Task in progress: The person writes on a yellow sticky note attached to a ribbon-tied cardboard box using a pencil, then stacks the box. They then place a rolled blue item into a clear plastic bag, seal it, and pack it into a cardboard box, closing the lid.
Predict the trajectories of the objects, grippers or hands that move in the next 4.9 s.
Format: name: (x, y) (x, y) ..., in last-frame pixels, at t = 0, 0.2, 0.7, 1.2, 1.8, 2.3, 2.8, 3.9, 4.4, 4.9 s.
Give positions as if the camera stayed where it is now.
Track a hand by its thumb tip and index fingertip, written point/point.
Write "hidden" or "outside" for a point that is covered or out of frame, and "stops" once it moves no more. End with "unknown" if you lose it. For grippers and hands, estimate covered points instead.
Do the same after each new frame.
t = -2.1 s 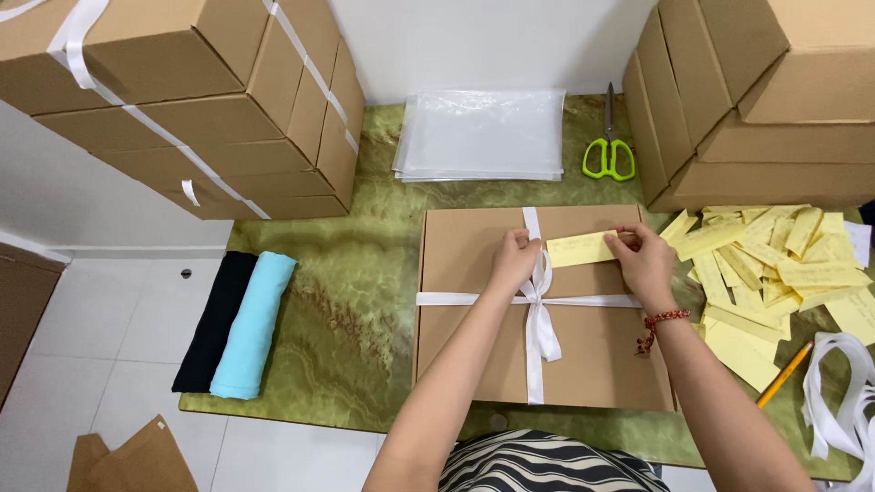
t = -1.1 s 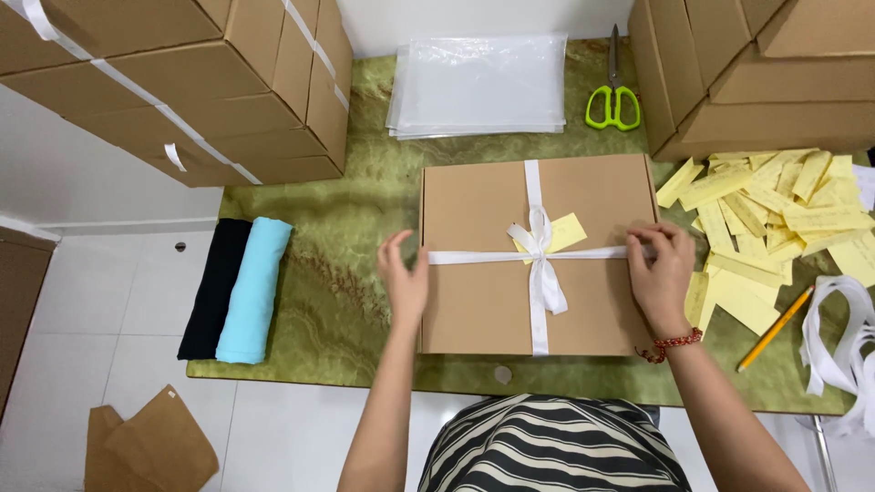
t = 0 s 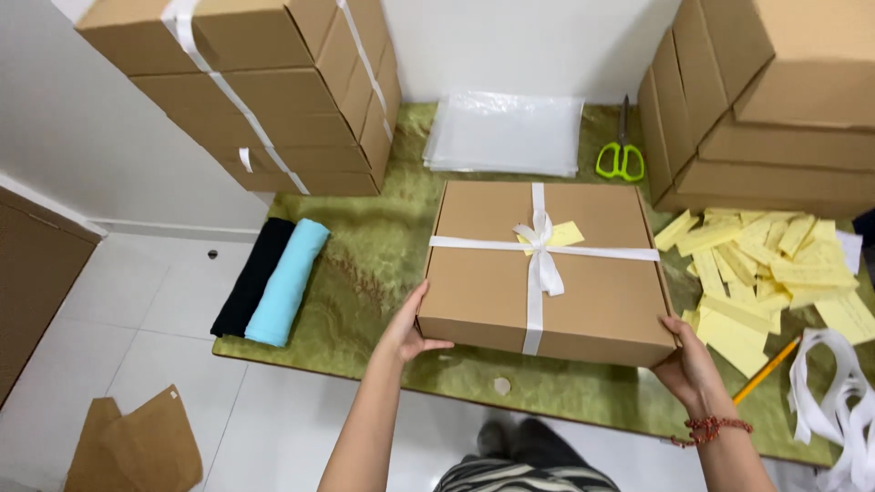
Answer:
cardboard box tied with white ribbon: (544, 267) (553, 237) (554, 11) outside outside outside outside outside stops
left hand: (427, 283)/(438, 282) (429, 259)/(441, 263) (345, 83)/(361, 88) outside/(61, 5) outside outside outside (474, 306)/(474, 281) (483, 314)/(475, 287) (493, 295)/(482, 267)
right hand: (663, 319)/(664, 317) (679, 286)/(669, 278) (754, 49)/(749, 51) outside outside outside (265, 8)/outside (567, 317)/(594, 285) (568, 319)/(594, 280) (566, 252)/(566, 242)

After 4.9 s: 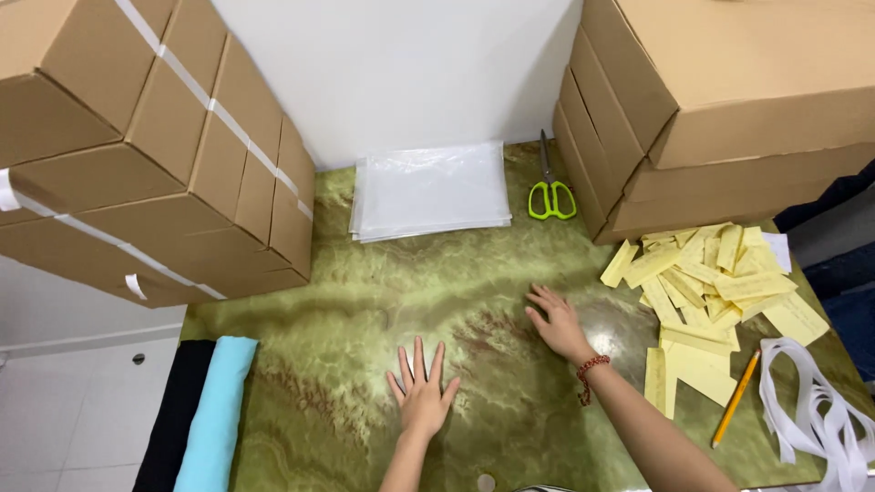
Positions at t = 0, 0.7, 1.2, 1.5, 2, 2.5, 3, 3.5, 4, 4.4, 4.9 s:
clear plastic zip bag: hidden (436, 191) (444, 208) (456, 241) (448, 224) (447, 205) (459, 258) (459, 277) stops
left hand: (459, 376)/(441, 344) (461, 331)/(439, 280) (461, 330)/(438, 278) (425, 317)/(396, 285) (389, 255)/(384, 256) (372, 193)/(374, 193) (373, 185)/(378, 187) (442, 280)/(429, 254) (399, 356)/(392, 342) (424, 380)/(418, 369) (443, 386)/(442, 392)
right hand: (525, 308)/(523, 294) (509, 217)/(510, 230) (520, 239)/(519, 248) (540, 278)/(537, 288) (523, 259)/(521, 257) (506, 240)/(506, 244) (564, 333)/(563, 341) (569, 328)/(562, 333) (577, 308)/(583, 307) (525, 332)/(529, 338) (439, 389)/(445, 402)

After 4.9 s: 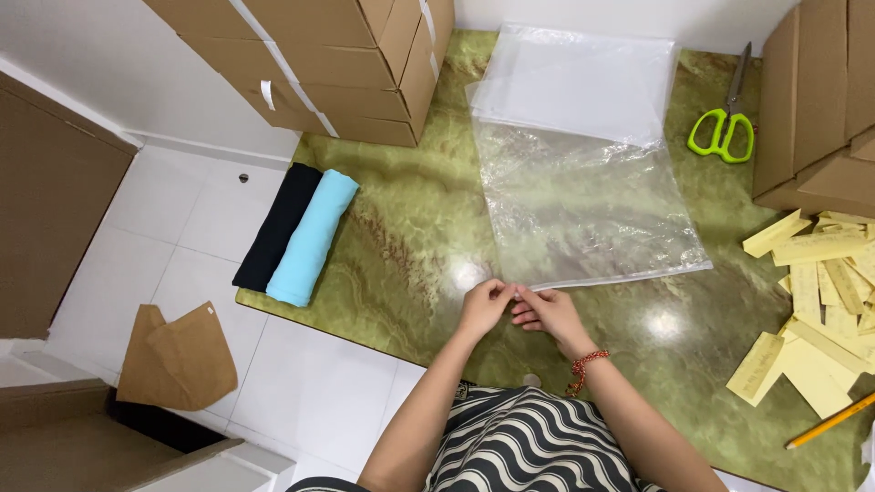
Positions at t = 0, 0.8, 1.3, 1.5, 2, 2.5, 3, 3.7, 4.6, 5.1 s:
clear plastic zip bag: (581, 189) (575, 189) (563, 185) (559, 183) (553, 191) (551, 192) (552, 191) (554, 192) (566, 169) (568, 162)
left hand: (516, 286)/(511, 291) (509, 279)/(513, 293) (475, 264)/(480, 273) (461, 262)/(465, 273) (459, 263)/(449, 265) (542, 300)/(539, 273) (518, 282)/(518, 274) (518, 271)/(531, 245) (545, 249)/(564, 216) (520, 248)/(535, 219)
right hand: (515, 285)/(514, 300) (518, 278)/(515, 297) (585, 267)/(577, 282) (631, 274)/(622, 288) (661, 277)/(650, 291) (666, 277)/(651, 292) (666, 278)/(650, 293) (657, 276)/(638, 289) (521, 177)/(532, 116) (533, 276)/(541, 230)

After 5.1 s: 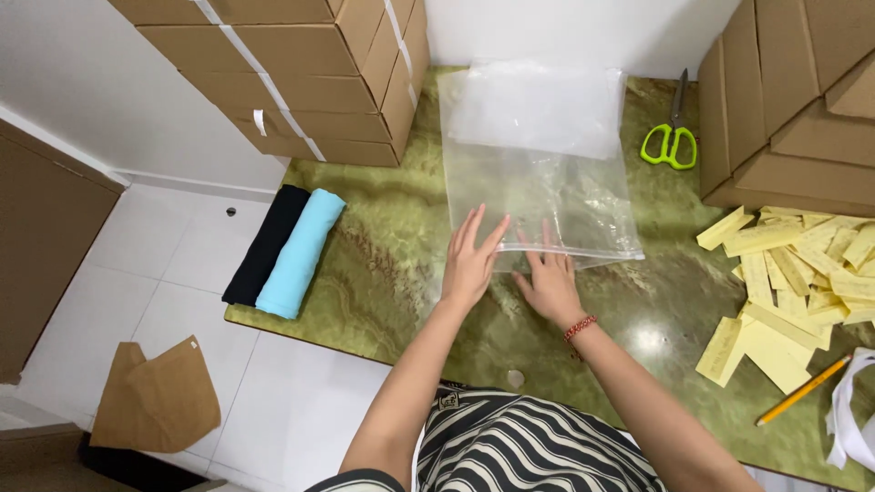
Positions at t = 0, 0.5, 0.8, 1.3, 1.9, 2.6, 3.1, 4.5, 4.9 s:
clear plastic zip bag: (536, 171) (525, 204) stops
rolled light blue cloth: (301, 254) (301, 254) (301, 254) (301, 254) (317, 255) (492, 255) (604, 316) (641, 293) (640, 292)
left hand: (497, 248)/(508, 219) (450, 303)/(436, 274) (414, 328)/(398, 303) (322, 273)/(302, 250) (326, 269)/(299, 251) (481, 252)/(479, 248) (602, 320)/(581, 285) (483, 293)/(483, 287) (468, 290)/(481, 283)
right hand: (512, 276)/(516, 232) (524, 303)/(530, 273) (528, 305)/(530, 285) (533, 305)/(528, 290) (529, 326)/(527, 297) (573, 272)/(519, 265) (612, 282)/(612, 296) (635, 270)/(643, 270) (638, 277)/(642, 269)

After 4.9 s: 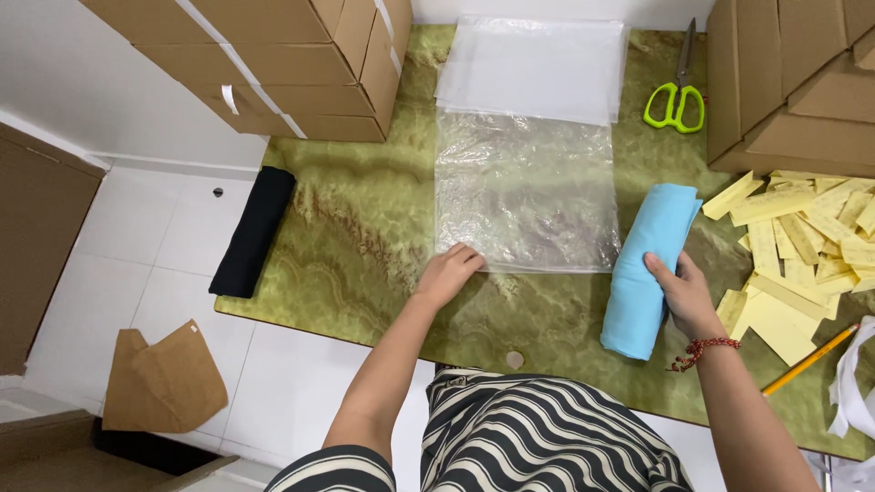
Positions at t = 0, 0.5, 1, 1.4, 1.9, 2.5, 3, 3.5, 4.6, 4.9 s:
clear plastic zip bag: (525, 178) (530, 172) (545, 164) (548, 174) (542, 177) (548, 181) (544, 180) (536, 180) (557, 214) (575, 222)
rolled light blue cloth: (648, 271) (622, 268) (575, 266) (579, 224) (555, 198) (552, 200) (552, 202) (531, 158) (557, 178) (557, 178)
left hand: (467, 271)/(480, 264) (473, 244)/(504, 211) (488, 259)/(523, 237) (495, 267)/(522, 246) (501, 298)/(519, 279) (491, 244)/(473, 249) (500, 251)/(465, 241) (496, 269)/(464, 248) (491, 307)/(482, 299) (484, 300)/(481, 296)
right hand: (647, 256)/(651, 245) (611, 271)/(617, 233) (577, 237)/(578, 248) (581, 209)/(585, 212) (548, 192)/(597, 199) (556, 234)/(543, 196) (539, 254)/(538, 214) (516, 200)/(519, 168) (614, 273)/(643, 241) (614, 266)/(652, 232)

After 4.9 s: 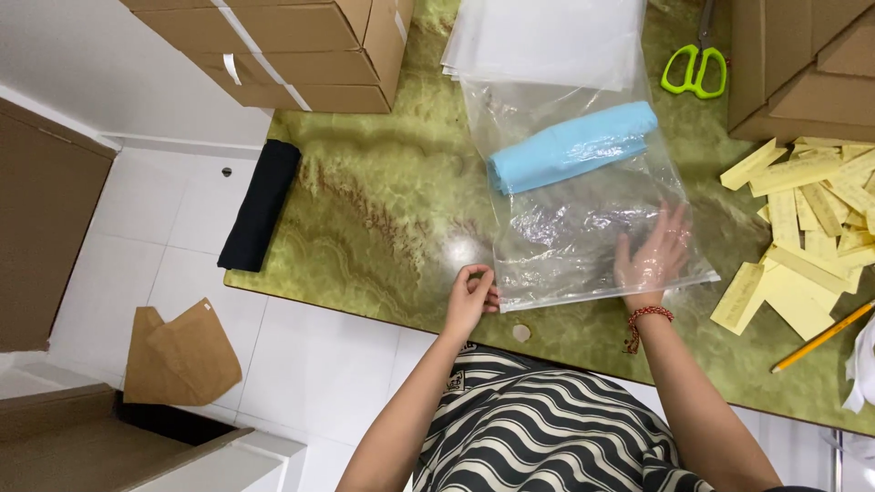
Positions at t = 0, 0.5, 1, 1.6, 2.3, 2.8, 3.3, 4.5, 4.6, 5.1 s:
clear plastic zip bag: (585, 191) (575, 182) (582, 176) (565, 171) (574, 163) (558, 159) (556, 160) (558, 190) (560, 191) (536, 212)
rolled light blue cloth: (573, 146) (566, 144) (569, 139) (554, 98) (552, 72) (538, 59) (532, 41) (534, 88) stops
left hand: (492, 272)/(488, 269) (525, 223)/(492, 217) (521, 222)/(492, 213) (511, 229)/(479, 207) (498, 204)/(495, 203) (481, 201)/(478, 219) (487, 217)/(473, 228) (478, 228)/(472, 232) (477, 234)/(473, 236) (439, 248)/(428, 250)
right hand: (624, 236)/(665, 200) (550, 195)/(549, 154) (549, 204)/(549, 164) (533, 158)/(529, 127) (567, 132)/(584, 105) (554, 139)/(541, 82) (533, 116)/(534, 80) (596, 302)/(596, 297) (611, 307)/(603, 315) (604, 190)/(602, 186)

